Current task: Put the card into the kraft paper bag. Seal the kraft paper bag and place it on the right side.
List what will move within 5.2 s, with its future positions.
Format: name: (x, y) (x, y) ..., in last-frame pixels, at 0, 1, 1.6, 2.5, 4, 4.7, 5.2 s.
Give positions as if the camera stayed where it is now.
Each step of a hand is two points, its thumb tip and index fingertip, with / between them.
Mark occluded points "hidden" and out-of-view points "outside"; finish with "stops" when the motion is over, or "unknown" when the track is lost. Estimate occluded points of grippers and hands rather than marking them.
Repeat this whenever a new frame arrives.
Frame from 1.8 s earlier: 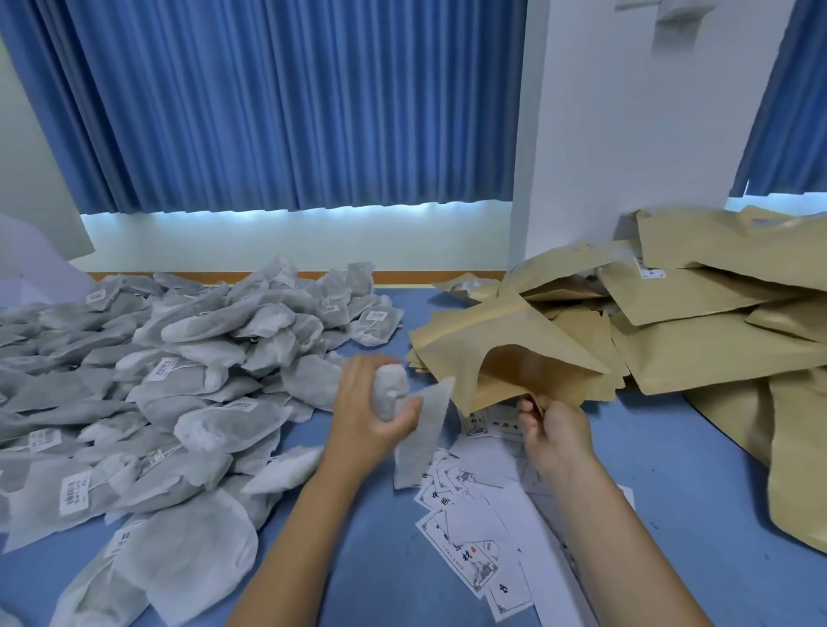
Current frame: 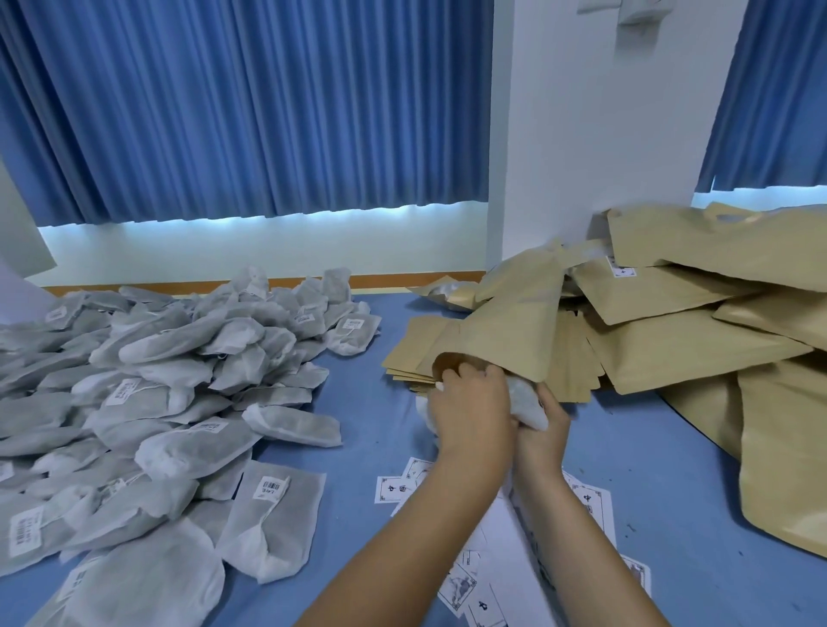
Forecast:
kraft paper bag: (510, 326) (463, 365) (467, 369) (467, 359) (556, 366) (536, 362) (535, 364)
bunch of small white sachets: (507, 401) hidden (452, 386) hidden hidden hidden hidden
bunch of small white sachets: (284, 472) (284, 472) (275, 459) (508, 421) (559, 373) hidden hidden
white printed card: hidden hidden hidden hidden (519, 473) (527, 416) (531, 384)
left hand: (484, 393)/(483, 376) (433, 416)/(437, 431) (322, 418)/(316, 411) (476, 422)/(474, 392) (516, 460)/(513, 455) (534, 396)/(532, 379) (534, 376)/(507, 382)
right hand: (524, 390)/(511, 378) (498, 431)/(500, 421) (490, 425)/(483, 415) (480, 426)/(475, 421) (581, 406)/(575, 406) (547, 412)/(538, 410) (550, 412)/(540, 410)

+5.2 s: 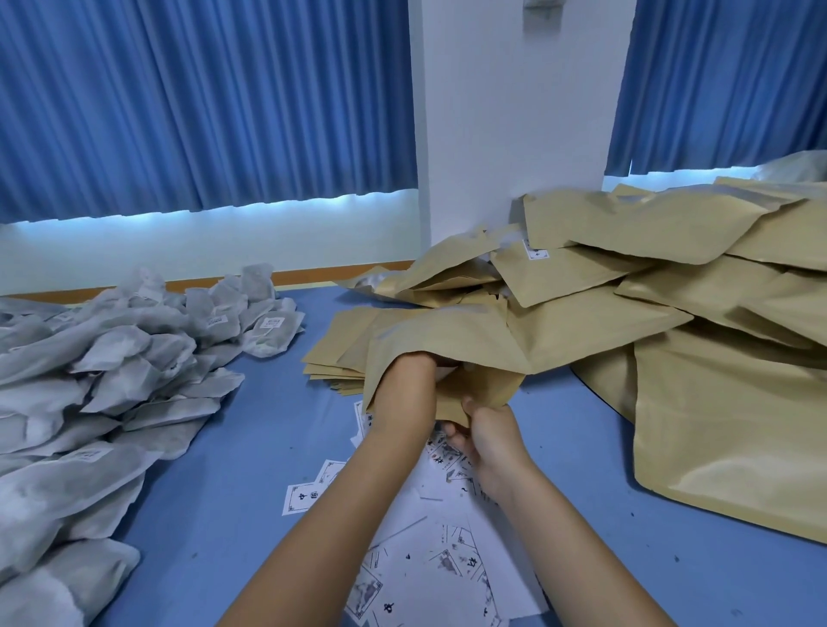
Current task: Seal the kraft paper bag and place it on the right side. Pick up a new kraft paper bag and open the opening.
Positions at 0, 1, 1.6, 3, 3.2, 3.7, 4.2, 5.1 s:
kraft paper bag: (446, 352) (441, 370) (421, 374) (451, 370) (455, 371) (451, 373) (450, 372) (423, 366)
left hand: (448, 364)/(425, 372) (491, 433)/(484, 466) (411, 405)/(409, 404) (418, 410)/(421, 425) (423, 410)/(432, 434) (426, 412)/(431, 435) (426, 411)/(431, 437) (360, 407)/(373, 409)
right hand: (462, 399)/(452, 398) (488, 380)/(475, 378) (477, 390)/(478, 404) (428, 413)/(434, 422) (437, 418)/(444, 421) (468, 401)/(478, 399) (494, 392)/(500, 390) (498, 395)/(486, 372)

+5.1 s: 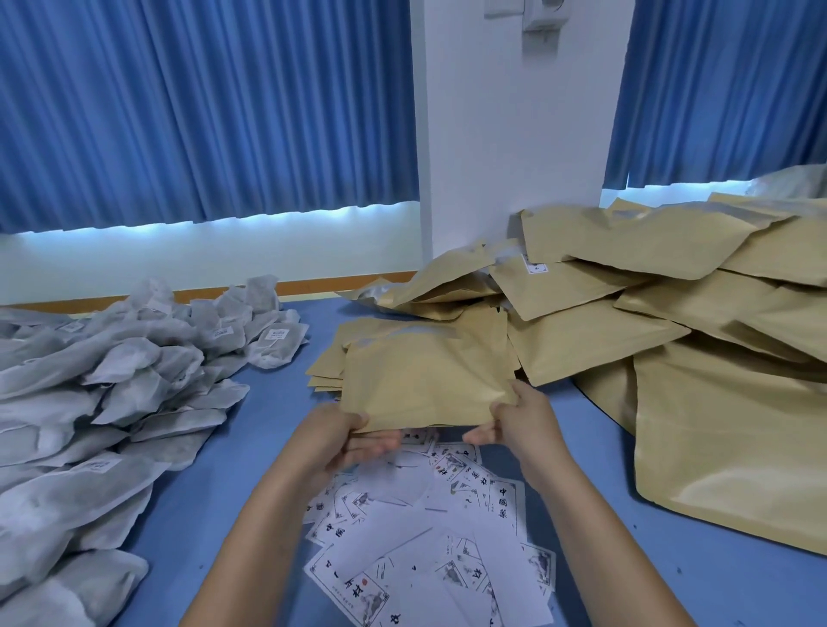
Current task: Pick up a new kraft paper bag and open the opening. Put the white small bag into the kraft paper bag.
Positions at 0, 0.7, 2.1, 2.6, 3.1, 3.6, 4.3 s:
kraft paper bag: (426, 378) (498, 265) (471, 254) stops
kraft paper bag: (339, 356) (339, 356) (405, 387) (388, 390) (370, 395) (369, 367) (367, 377)
left hand: (366, 418)/(378, 420) (440, 304)/(450, 307) (419, 440)/(435, 430) (415, 433)/(416, 436) (413, 444)/(428, 402) (344, 410)/(378, 394) (171, 394)/(173, 367)
right hand: (501, 407)/(489, 384) (555, 302)/(574, 290) (423, 426)/(411, 420) (433, 432)/(421, 438) (427, 434)/(423, 448) (458, 425)/(428, 386) (442, 413)/(431, 388)

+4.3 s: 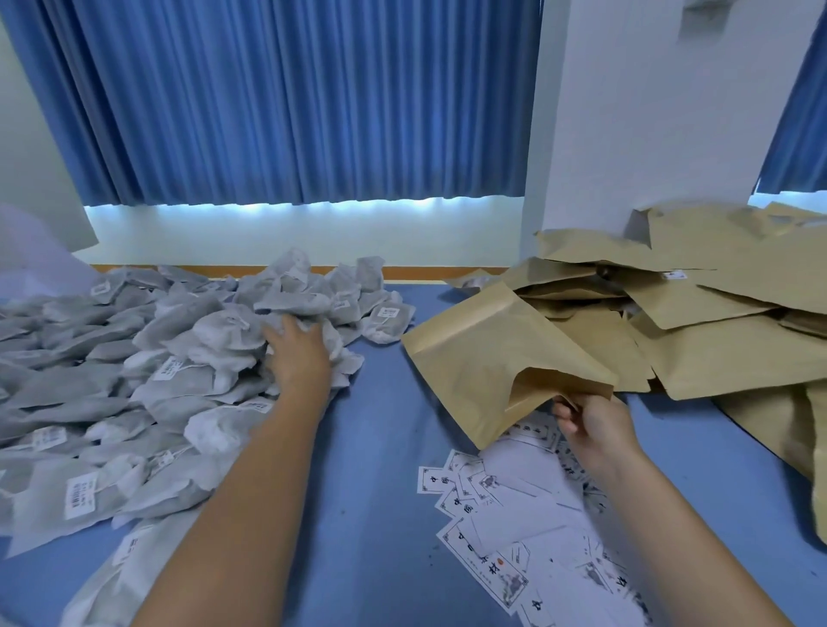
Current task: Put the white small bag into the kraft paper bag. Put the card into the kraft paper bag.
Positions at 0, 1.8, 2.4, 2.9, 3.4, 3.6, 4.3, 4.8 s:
kraft paper bag: (501, 362) (588, 351) (584, 342) (535, 347) (523, 350) (530, 353) (547, 356) (548, 357)
bunch of small white sachets: (304, 352) (544, 370) (546, 368) (542, 354) hidden hidden hidden hidden
bunch of small white sachets: hidden (318, 379) (318, 379) (318, 379) (318, 379) (318, 379) (303, 378) (340, 383)
left hand: (311, 353)/(312, 329) (528, 355)/(535, 357) (570, 378)/(572, 406) (533, 376)/(518, 356) (523, 373)/(519, 377) (552, 385)/(577, 381) (343, 395)/(326, 368) (373, 399)/(350, 360)
right hand: (573, 411)/(566, 383) (577, 404)/(574, 372) (563, 393)/(564, 364) (567, 405)/(553, 393) (560, 414)/(546, 387) (565, 401)/(564, 388) (574, 401)/(564, 384) (574, 407)/(568, 389)

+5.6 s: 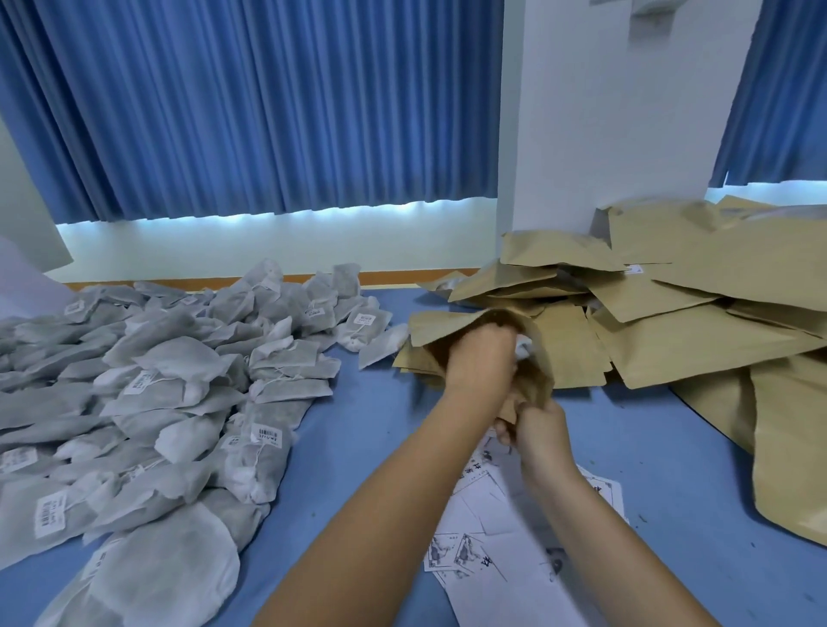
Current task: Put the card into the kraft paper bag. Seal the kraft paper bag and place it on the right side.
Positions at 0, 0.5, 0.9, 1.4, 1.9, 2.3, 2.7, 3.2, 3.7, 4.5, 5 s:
kraft paper bag: (488, 343) (485, 351) (501, 362) (517, 361) (521, 358) (526, 358) (521, 361) (514, 372) (497, 377) (491, 373) (499, 369)
bunch of small white sachets: (519, 348) (516, 363) (514, 375) (541, 375) hidden hidden hidden hidden hidden hidden hidden
white printed card: hidden hidden (493, 426) (511, 423) (545, 381) (523, 379) hidden hidden hidden hidden hidden
left hand: (500, 349)/(497, 338) (519, 385)/(514, 394) (521, 489)/(503, 452) (510, 447)/(517, 441) (499, 396)/(515, 402) (488, 392)/(498, 395) (523, 399)/(544, 380) (524, 400)/(537, 417) (501, 409)/(500, 402) (485, 411)/(485, 399) (512, 407)/(519, 427)
right hand: (520, 398)/(503, 393) (528, 415)/(521, 399) (541, 407)/(527, 388) (572, 398)/(558, 386) (562, 403)/(544, 387) (554, 406)/(542, 396) (550, 410)/(531, 394) (563, 385)/(543, 382) (553, 397)/(548, 409) (544, 399)/(551, 413) (556, 393)/(565, 411)

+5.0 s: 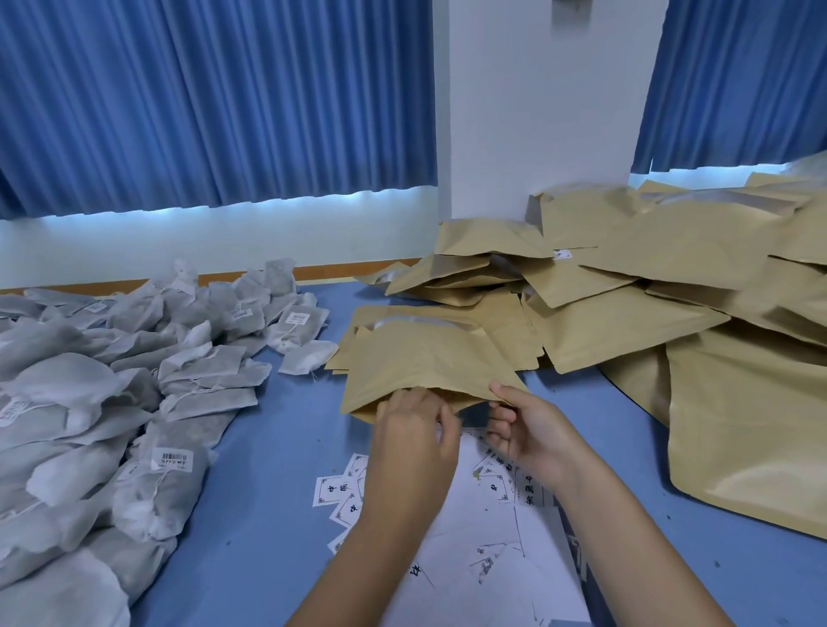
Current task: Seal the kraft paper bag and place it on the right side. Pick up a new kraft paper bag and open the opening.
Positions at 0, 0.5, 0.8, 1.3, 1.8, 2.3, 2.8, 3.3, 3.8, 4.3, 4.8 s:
kraft paper bag: (426, 366) (426, 369) (431, 371) (428, 371) (447, 367) (440, 369) (441, 370) (442, 371) (449, 374) (456, 374) (460, 377)
left hand: (438, 405)/(447, 426) (406, 430)/(407, 409) (509, 426)/(511, 452) (411, 399)/(417, 402) (400, 403)/(405, 412) (393, 403)/(397, 409) (396, 402)/(399, 409) (395, 402)/(397, 407) (414, 409)/(418, 412) (427, 412)/(433, 417) (428, 419)/(440, 427)
right hand: (486, 386)/(495, 403) (477, 391)/(490, 407) (485, 383)/(496, 405) (480, 386)/(486, 395) (500, 383)/(499, 395) (513, 381)/(509, 391) (487, 392)/(494, 402) (475, 399)/(481, 401) (461, 403)/(466, 400) (457, 408)/(464, 408) (437, 419)/(444, 423)

